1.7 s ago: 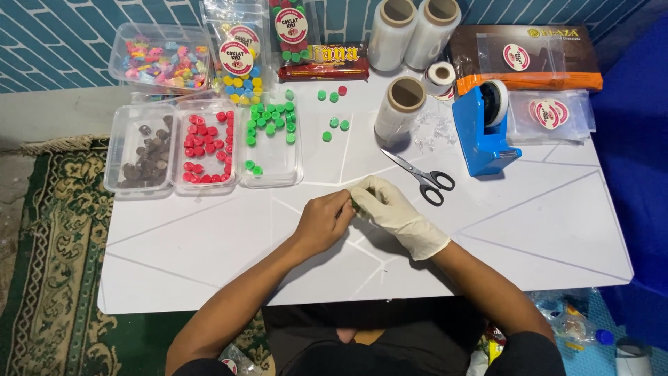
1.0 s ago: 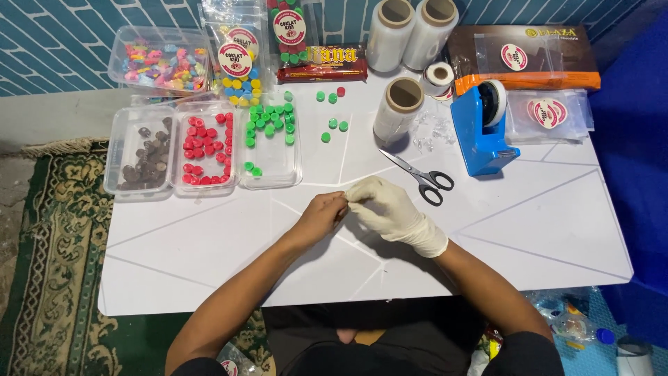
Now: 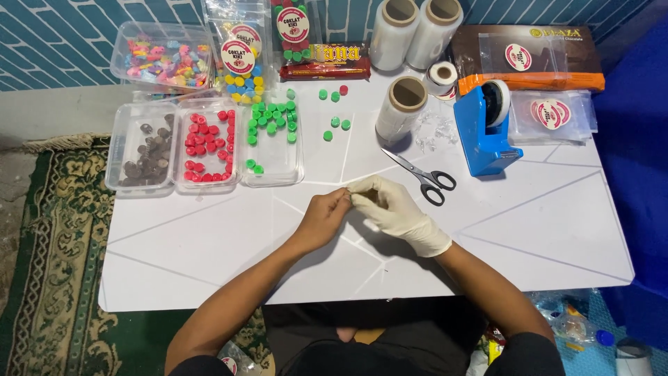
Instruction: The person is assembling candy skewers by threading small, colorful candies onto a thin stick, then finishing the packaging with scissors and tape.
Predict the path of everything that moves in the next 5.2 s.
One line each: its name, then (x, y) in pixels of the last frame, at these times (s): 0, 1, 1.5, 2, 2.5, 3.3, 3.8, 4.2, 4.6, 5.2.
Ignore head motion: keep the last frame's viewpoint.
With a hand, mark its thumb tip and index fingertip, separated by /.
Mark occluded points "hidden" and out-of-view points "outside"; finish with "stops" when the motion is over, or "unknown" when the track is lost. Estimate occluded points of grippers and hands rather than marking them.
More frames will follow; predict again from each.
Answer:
left hand: (346, 195)/(343, 213) (348, 196)/(345, 214) (347, 197)/(346, 212) (346, 197)/(342, 210) (343, 199)/(342, 209) (346, 200)/(344, 210) (344, 199)/(343, 210) (345, 199)/(343, 211) (338, 194)/(338, 209) (332, 185)/(340, 175)
right hand: (351, 198)/(351, 191) (356, 197)/(352, 191) (351, 196)/(345, 186) (352, 201)/(347, 193) (347, 201)/(343, 179) (353, 193)/(346, 174) (346, 204)/(343, 179) (351, 198)/(349, 193) (353, 197)/(351, 191) (350, 193)/(348, 181)

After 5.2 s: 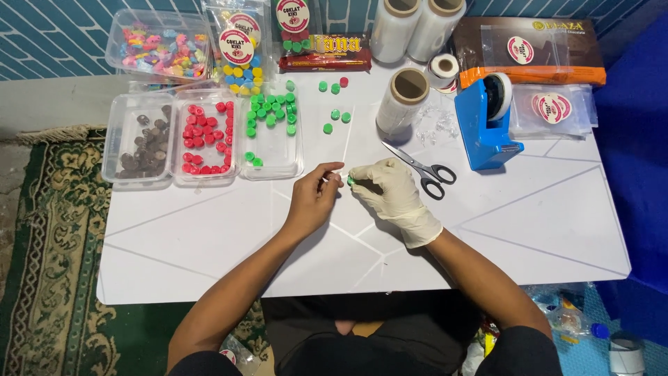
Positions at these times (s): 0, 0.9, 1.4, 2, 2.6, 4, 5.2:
left hand: (334, 179)/(341, 169) (356, 189)/(347, 174) (352, 187)/(350, 178) (353, 188)/(351, 181) (353, 189)/(348, 182) (355, 187)/(353, 171) (351, 182)/(351, 172)
right hand: (351, 187)/(350, 175) (406, 145)/(403, 139) (522, 111)/(521, 115) (514, 136)/(510, 141) (523, 142)/(522, 145) (386, 158)/(377, 161) (365, 163)/(357, 168)

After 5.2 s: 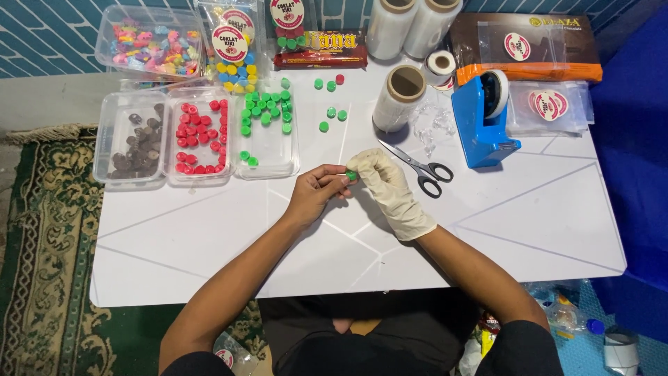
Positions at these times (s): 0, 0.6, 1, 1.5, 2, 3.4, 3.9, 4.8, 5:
left hand: (347, 180)/(348, 170) (347, 181)/(347, 170) (350, 183)/(345, 171) (340, 176)/(337, 160) (342, 175)/(344, 165) (350, 184)/(353, 171) (348, 180)/(345, 170) (345, 180)/(346, 174) (346, 180)/(343, 175)
right hand: (362, 160)/(353, 166) (359, 161)/(351, 166) (356, 164)/(349, 168) (356, 166)/(351, 158) (361, 163)/(356, 151) (360, 169)/(359, 153) (361, 167)/(364, 157) stops

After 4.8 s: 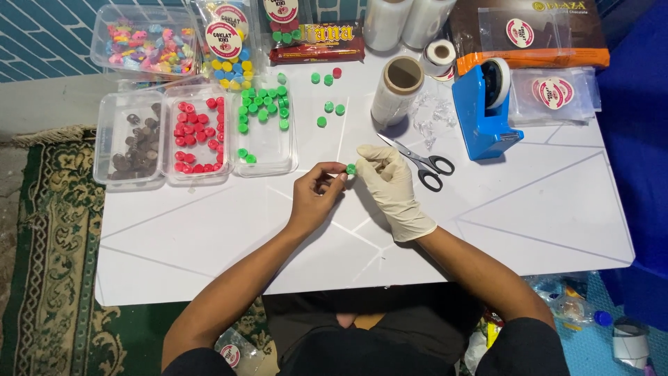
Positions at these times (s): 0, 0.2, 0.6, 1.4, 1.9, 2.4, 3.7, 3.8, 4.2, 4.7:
small green candy: (351, 168) (347, 170) (344, 169) (349, 174) (353, 177) (352, 177) (349, 180) (351, 179) (351, 179) (337, 168)
right hand: (359, 162)/(364, 152) (355, 164)/(361, 153) (357, 161)/(359, 151) (349, 168)/(355, 152) (360, 161)/(357, 152) (357, 162)/(356, 154) (355, 178)/(354, 157) (353, 174)/(353, 154) (357, 169)/(355, 154) (370, 157)/(364, 150)

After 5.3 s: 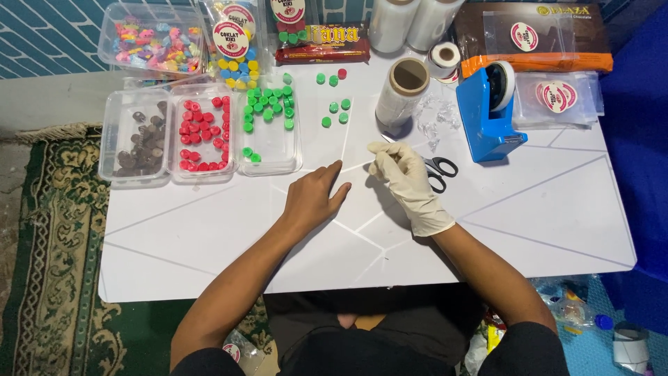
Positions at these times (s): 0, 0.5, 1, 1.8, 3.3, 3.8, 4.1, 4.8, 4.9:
roll of clear plastic wrap: (402, 93) (401, 93) (399, 123) (379, 165) (374, 175) (380, 172) (389, 166) (375, 179) (377, 178)
left hand: (347, 186)/(340, 166) (346, 186)/(339, 166) (349, 179)/(345, 167) (356, 184)/(354, 180) (339, 171)/(344, 174) (351, 195)/(350, 175) (346, 196)/(349, 180) (333, 164)/(338, 170) (332, 164)/(336, 171)
right hand: (377, 155)/(372, 146) (400, 111)/(439, 48) (382, 113)/(410, 80) (363, 153)/(395, 133) (362, 162)/(377, 134) (367, 164)/(388, 124) (375, 157)/(394, 120) (353, 175)/(370, 141) (356, 170)/(371, 141)

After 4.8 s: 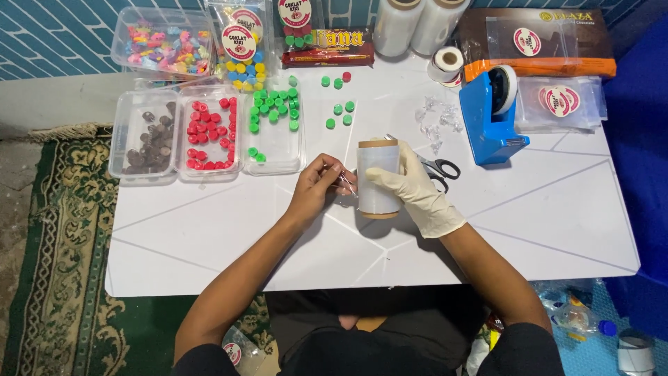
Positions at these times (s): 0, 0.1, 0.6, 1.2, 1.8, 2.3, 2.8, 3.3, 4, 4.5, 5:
roll of clear plastic wrap: (379, 179) (381, 178) (385, 173) (386, 172) (386, 142) (391, 127) (396, 120) stops
left hand: (338, 164)/(343, 170) (337, 164)/(340, 171) (329, 163)/(331, 174) (325, 156)/(342, 157) (308, 143)/(322, 151) (318, 150)/(329, 146) (320, 149)/(330, 147) (315, 148)/(324, 147) (317, 152)/(324, 146) (309, 152)/(319, 149) (310, 152)/(321, 152)
right hand: (358, 174)/(375, 142) (361, 169)/(376, 141) (365, 163)/(370, 145) (370, 155)/(373, 138) (376, 148)/(407, 107) (372, 143)/(412, 104) (373, 134)/(420, 95) (375, 135)/(419, 97) (381, 132)/(425, 97) (382, 138)/(424, 99) (425, 179)/(438, 165)

